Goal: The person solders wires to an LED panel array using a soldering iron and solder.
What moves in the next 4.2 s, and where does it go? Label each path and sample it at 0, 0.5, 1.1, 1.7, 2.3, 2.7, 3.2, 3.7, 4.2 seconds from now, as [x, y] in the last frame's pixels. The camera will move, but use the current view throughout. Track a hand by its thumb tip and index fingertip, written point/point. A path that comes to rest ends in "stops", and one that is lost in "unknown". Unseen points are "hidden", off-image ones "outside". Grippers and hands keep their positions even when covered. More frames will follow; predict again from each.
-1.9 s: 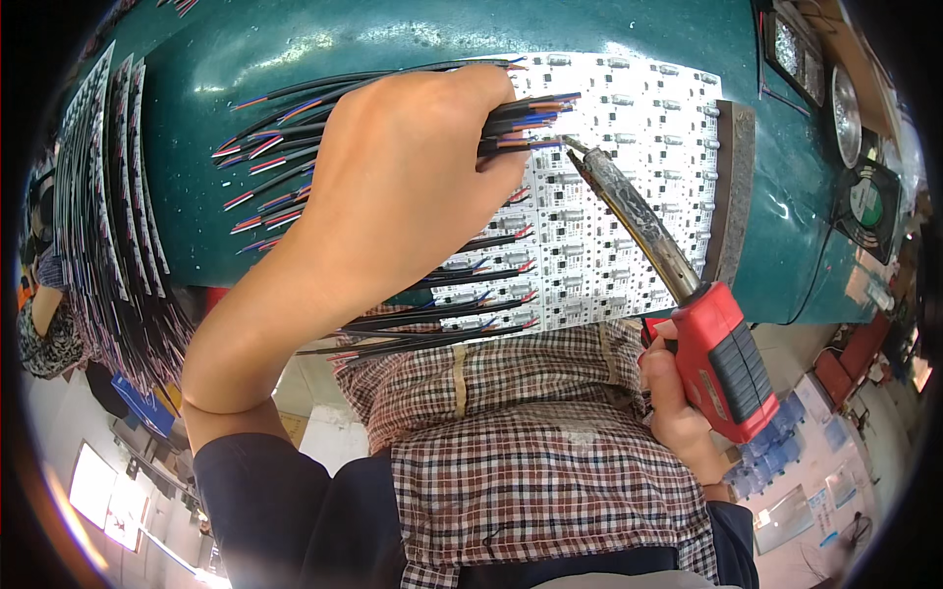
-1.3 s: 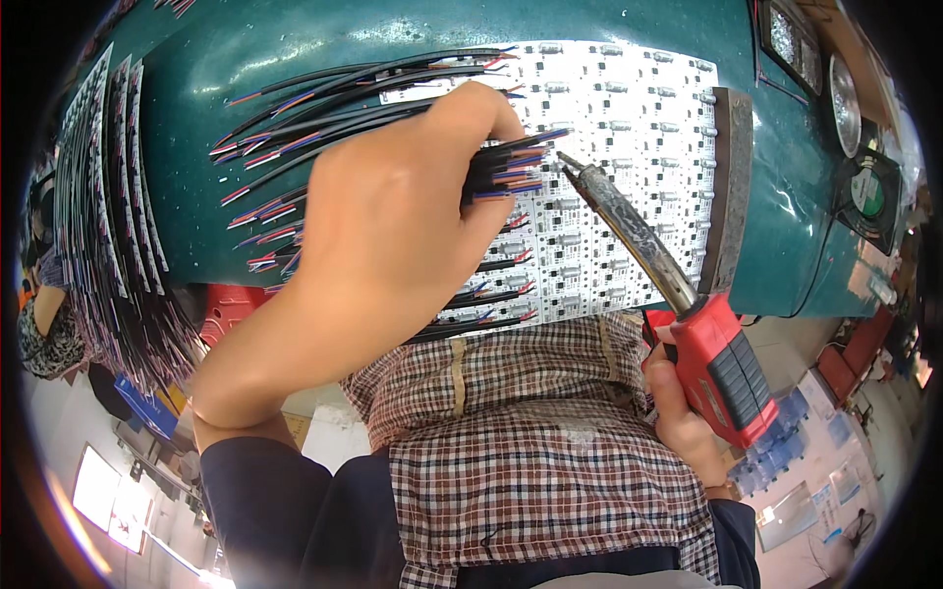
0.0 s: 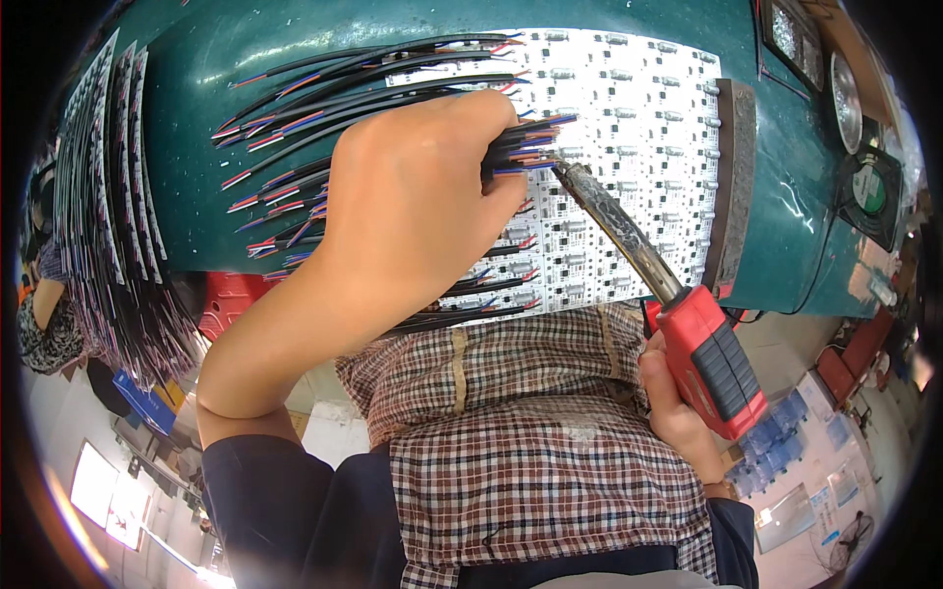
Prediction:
red soldering gun: [690, 320] [699, 324] [714, 331] [695, 333] [677, 326] [669, 324] [681, 332] [681, 335] [668, 325]
bundle of blue-tipped black wires: [500, 150] [500, 153] [479, 96] [499, 183] [503, 189] [506, 192] [506, 183] stops
left hand: [517, 162]/[491, 142] [518, 167]/[492, 147] [497, 107]/[471, 87] [517, 190]/[504, 168] [517, 192]/[494, 182] [514, 191]/[490, 183] [516, 190]/[497, 176] stops
right hand: [626, 362]/[633, 342] [632, 365]/[641, 339] [643, 368]/[654, 341] [629, 376]/[644, 352] [624, 370]/[632, 349] [622, 366]/[629, 341] [624, 373]/[634, 349] [624, 377]/[632, 354] [616, 371]/[624, 346]

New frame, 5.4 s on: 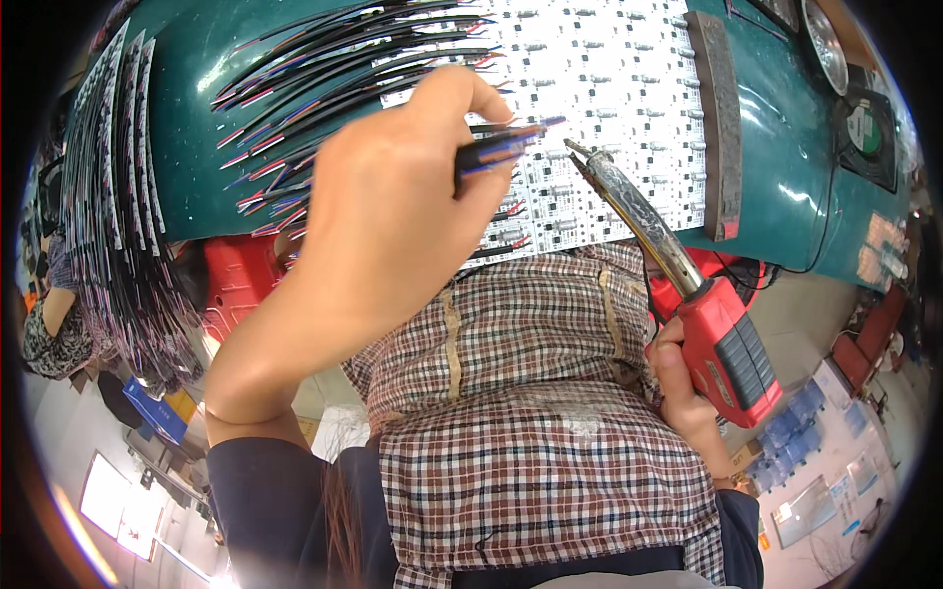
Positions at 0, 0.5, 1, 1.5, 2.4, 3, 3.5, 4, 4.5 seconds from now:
red soldering gun: [712, 311] [681, 299] [688, 300] [686, 300] [687, 308] [712, 314] [680, 331] [671, 325] [685, 317]
bundle of blue-tipped black wires: [474, 153] [499, 160] [504, 158] [504, 161] [502, 149] [492, 107] [487, 211] [491, 209] [497, 182]
left hand: [501, 143]/[485, 122] [514, 164]/[484, 161] [511, 164]/[483, 159] [512, 167]/[484, 156] [503, 162]/[485, 153] [495, 123]/[470, 118] [507, 205]/[484, 206] [507, 204]/[484, 206] [514, 188]/[491, 189]
right hand: [642, 356]/[651, 330] [628, 352]/[635, 326] [627, 355]/[635, 328] [627, 354]/[634, 328] [627, 359]/[636, 330] [659, 355]/[658, 352] [629, 375]/[640, 347] [622, 372]/[631, 349] [631, 367]/[640, 338]

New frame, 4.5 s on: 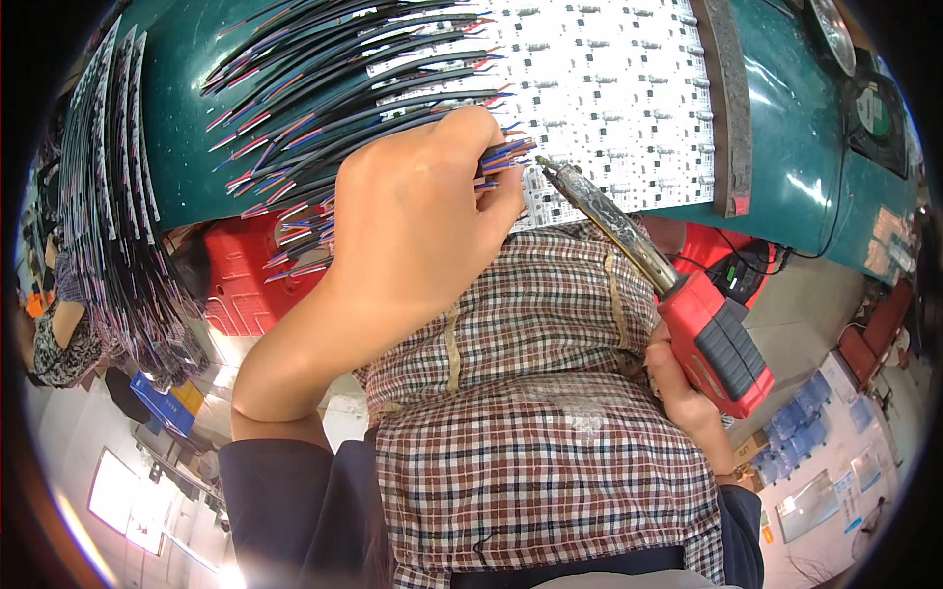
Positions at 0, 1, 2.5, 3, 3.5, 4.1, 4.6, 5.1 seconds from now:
red soldering gun: [691, 303] [682, 300] [692, 313] [679, 306] [689, 313] [688, 323] [723, 309] [745, 292]
bundle of blue-tipped black wires: [491, 162] [497, 154] [508, 186] [515, 189] [515, 173] [523, 187] [521, 187] outside
left hand: [509, 168]/[485, 169] [500, 162]/[482, 161] [521, 194]/[501, 184] [521, 191]/[498, 187] [516, 185]/[499, 180] [520, 194]/[506, 181] [511, 183]/[503, 176] unknown
right hand: [635, 355]/[645, 324] [631, 354]/[644, 321] [642, 357]/[654, 329] [631, 353]/[644, 330] [637, 359]/[651, 330] [635, 368]/[648, 342] [677, 341]/[676, 350] [697, 320]/[695, 315]

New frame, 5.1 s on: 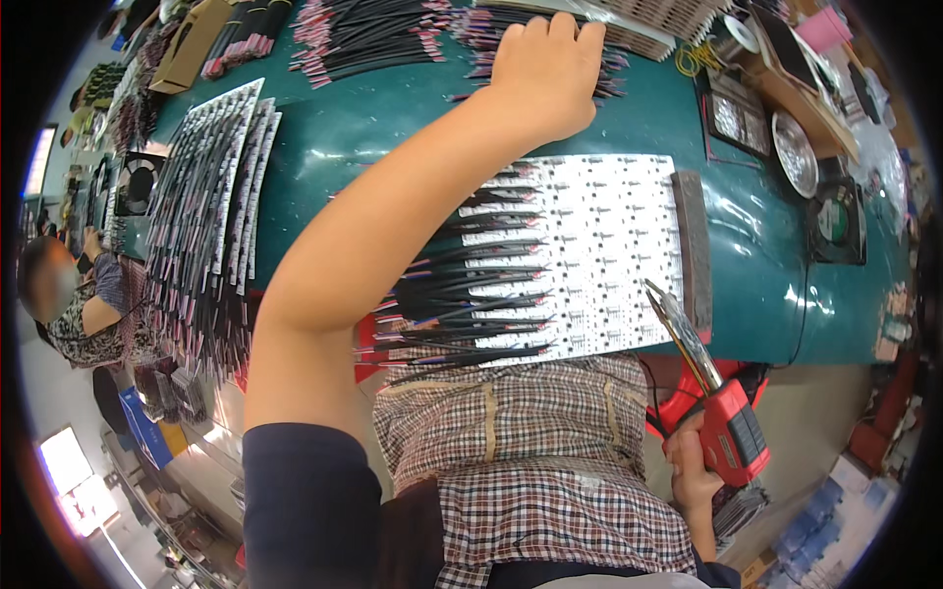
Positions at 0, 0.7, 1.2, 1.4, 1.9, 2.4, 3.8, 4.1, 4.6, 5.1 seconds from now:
red soldering gun: [722, 403] [723, 393] [729, 384] [745, 378] [767, 361] [760, 364] [719, 304] [726, 306] [734, 312] [744, 316]
bundle of red-tipped black wires: [368, 62] [393, 62] [349, 5] [301, 25] [312, 1] [400, 28] [553, 172] [554, 170] [547, 157] [551, 155]
left hand: [588, 87]/[591, 42] [390, 73]/[396, 48] [361, 21]/[364, 14] outside [357, 2]/[350, 13] [413, 44]/[391, 33] [560, 198]/[540, 178] [560, 198]/[542, 176] [555, 194]/[533, 173] [557, 189]/[536, 173]
right hand: [682, 431]/[680, 428] [684, 428]/[683, 424] [684, 424]/[686, 416] [697, 418]/[697, 408] [719, 400]/[716, 393] [713, 400]/[710, 401] [674, 369]/[680, 343] [685, 367]/[693, 349] [683, 376]/[692, 358] [693, 374]/[703, 358]

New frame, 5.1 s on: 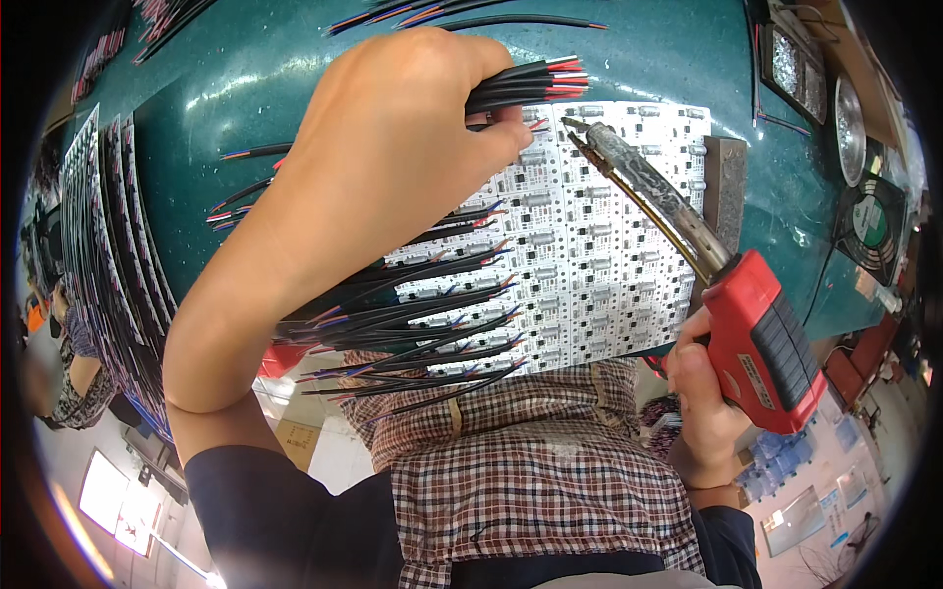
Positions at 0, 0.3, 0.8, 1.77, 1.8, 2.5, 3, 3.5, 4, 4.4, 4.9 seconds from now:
red soldering gun: [740, 290] [721, 289] [717, 295] [738, 296] [738, 294] [748, 297] [744, 299] [735, 303] [708, 296] [700, 288] [720, 287]
bundle of red-tipped black wires: [494, 90] [490, 83] [492, 80] [492, 72] [492, 72] [473, 25] [460, 96] [488, 130] [499, 159] [502, 161] [502, 151]
left hand: [509, 122]/[477, 101] [512, 133]/[481, 116] [515, 139]/[483, 122] [529, 130]/[471, 116] [528, 130]/[471, 117] [531, 53]/[475, 74] [492, 122]/[466, 104] [508, 149]/[487, 129] [511, 162]/[488, 146] [502, 163]/[489, 143] [502, 161]/[484, 141]
right hand: [674, 348]/[687, 325] [660, 355]/[675, 326] [659, 354]/[672, 336] [676, 347]/[684, 339] [677, 347]/[686, 338] [678, 350]/[704, 313] [675, 352]/[693, 324] [669, 356]/[688, 324] [649, 356]/[664, 325] [651, 346]/[660, 336] [660, 350]/[675, 319]

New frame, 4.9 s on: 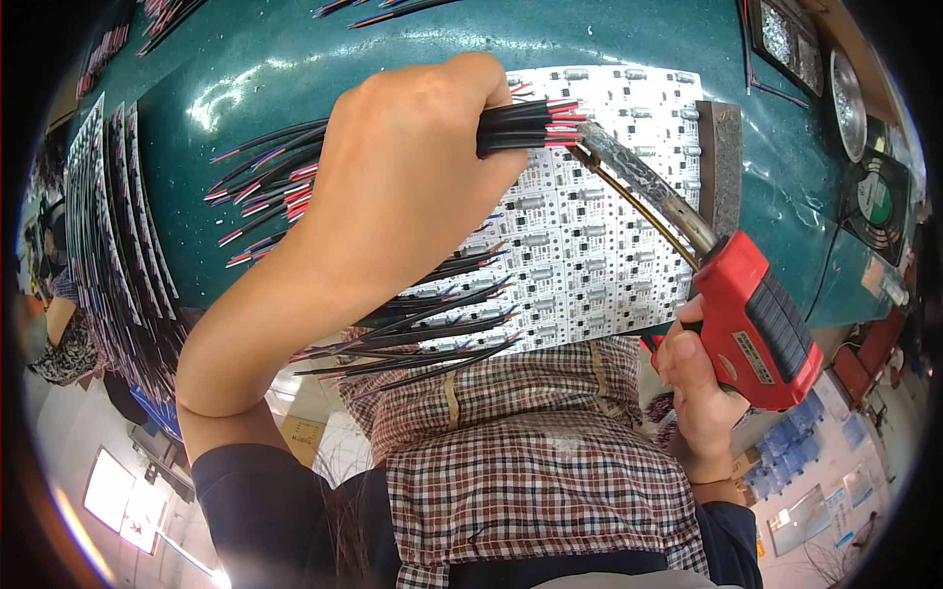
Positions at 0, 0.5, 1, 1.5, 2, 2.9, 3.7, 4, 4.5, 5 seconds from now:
red soldering gun: [729, 271] [720, 273] [724, 287] [739, 293] [747, 299] [704, 294] [706, 298] [715, 302] [704, 307] [732, 309]
bundle of red-tipped black wires: [500, 127] [503, 124] [502, 112] [506, 119] [449, 32] [505, 161] [506, 149] [504, 149] [501, 137] [497, 125]
left hand: [500, 137]/[480, 115] [509, 131]/[480, 115] [518, 130]/[484, 110] [518, 133]/[484, 113] [484, 68]/[459, 42] [504, 172]/[481, 151] [514, 167]/[491, 141] [513, 165]/[490, 137] unknown
right hand: [668, 337]/[683, 305] [667, 335]/[679, 317] [668, 345]/[680, 319] [673, 348]/[681, 339] [682, 349]/[685, 338] [643, 358]/[655, 320] [657, 355]/[667, 342] [661, 359]/[671, 339] [658, 359]/[667, 351] [674, 357]/[682, 349]

